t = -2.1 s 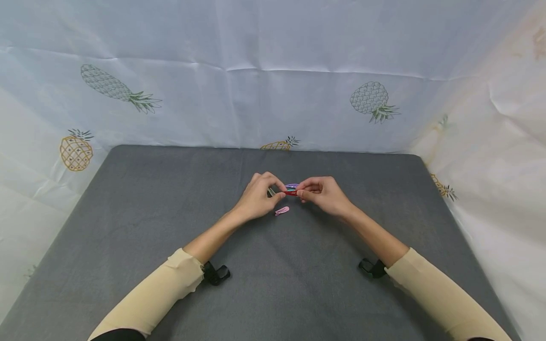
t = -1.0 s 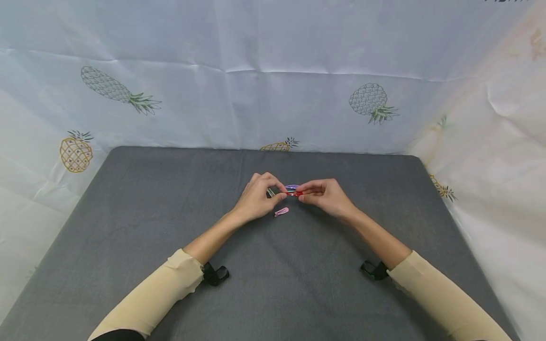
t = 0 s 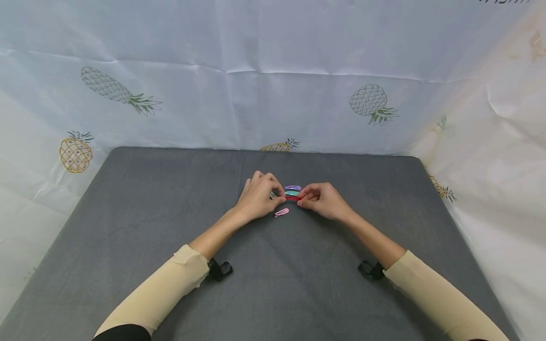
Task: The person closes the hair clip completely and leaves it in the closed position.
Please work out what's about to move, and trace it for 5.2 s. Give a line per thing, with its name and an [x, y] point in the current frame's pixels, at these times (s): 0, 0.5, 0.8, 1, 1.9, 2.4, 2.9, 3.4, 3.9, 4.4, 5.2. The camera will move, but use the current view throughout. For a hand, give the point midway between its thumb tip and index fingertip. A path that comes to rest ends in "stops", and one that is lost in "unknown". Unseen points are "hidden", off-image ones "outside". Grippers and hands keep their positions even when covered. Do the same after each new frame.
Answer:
left hand: [285, 201] [285, 201] [285, 201] [285, 201] [284, 201] [284, 202] [282, 202] [277, 206] [276, 215] stops
right hand: [299, 202] [299, 202] [298, 202] [299, 201] [298, 202] [298, 202] [297, 203] [289, 208] [287, 212] stops

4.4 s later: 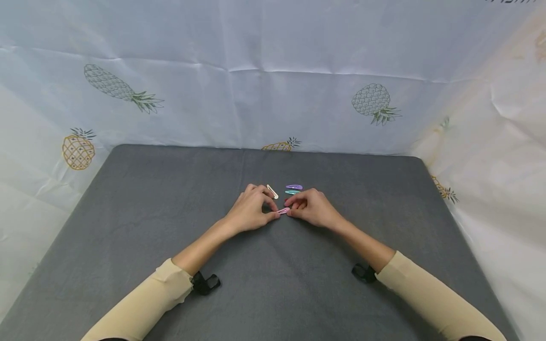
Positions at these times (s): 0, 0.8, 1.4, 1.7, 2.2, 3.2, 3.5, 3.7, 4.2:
pink hair clip: [283, 211] [283, 211] [284, 211] [283, 213] [282, 210] [281, 195] [280, 189] [281, 187] [283, 184]
left hand: [278, 217] [276, 217] [280, 217] [277, 217] [275, 213] [275, 197] [274, 192] [274, 191] [275, 186]
right hand: [287, 212] [286, 212] [286, 212] [287, 214] [287, 212] [288, 195] [287, 193] [287, 190] [288, 186]

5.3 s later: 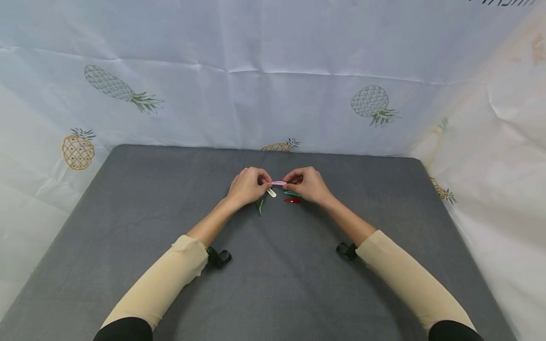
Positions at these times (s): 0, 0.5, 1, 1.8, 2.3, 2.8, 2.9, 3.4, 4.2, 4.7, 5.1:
right hand: [283, 185] [282, 187] [282, 187] [282, 187] [283, 187] [282, 187] [282, 187] [282, 187] [279, 184] [271, 194] [270, 195]

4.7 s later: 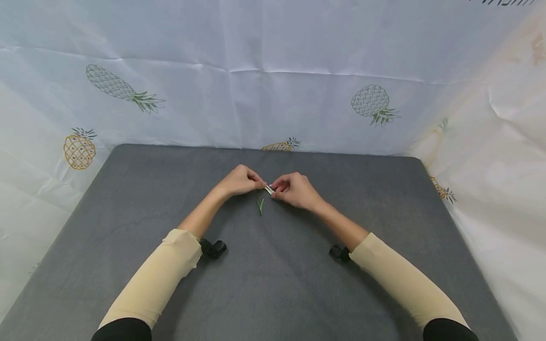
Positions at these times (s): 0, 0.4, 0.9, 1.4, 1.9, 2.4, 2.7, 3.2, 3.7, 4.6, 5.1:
right hand: [271, 193] [270, 195] [270, 195] [269, 196] [270, 197] [273, 190] [274, 186] [277, 184] [279, 184] [283, 185] [283, 187]

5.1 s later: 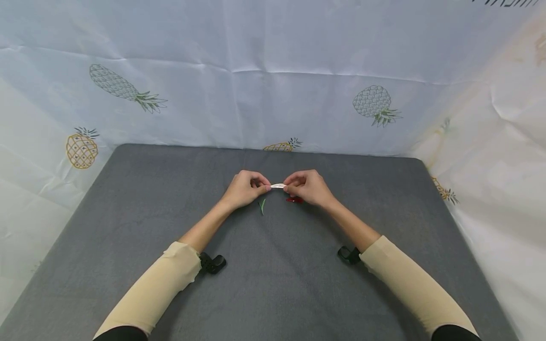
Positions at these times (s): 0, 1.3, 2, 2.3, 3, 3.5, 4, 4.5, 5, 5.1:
left hand: [269, 188] [270, 190] [267, 191] [264, 192] [260, 199] [260, 202] stops
right hand: [285, 187] [284, 190] [279, 191] [274, 193] [266, 205] [262, 213] [262, 214] [264, 213] [271, 208] [271, 205]

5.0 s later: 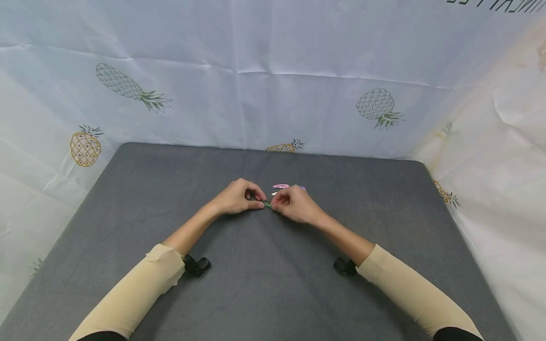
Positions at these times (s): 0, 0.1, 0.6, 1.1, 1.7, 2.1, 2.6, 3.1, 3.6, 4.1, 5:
green hair clip: [267, 205] [268, 204] [273, 194] [276, 192] [278, 188] [279, 184] [278, 184] [279, 186] [279, 189] [279, 193] [278, 198]
left hand: [263, 206] [264, 205] [268, 196] [272, 192] [274, 190] [272, 187] [270, 187] [270, 189] [270, 193] [271, 197] [271, 198]
right hand: [273, 208] [274, 206] [278, 196] [280, 192] [283, 188] [284, 186] [284, 187] [285, 188] [286, 191] [285, 196] [284, 198]

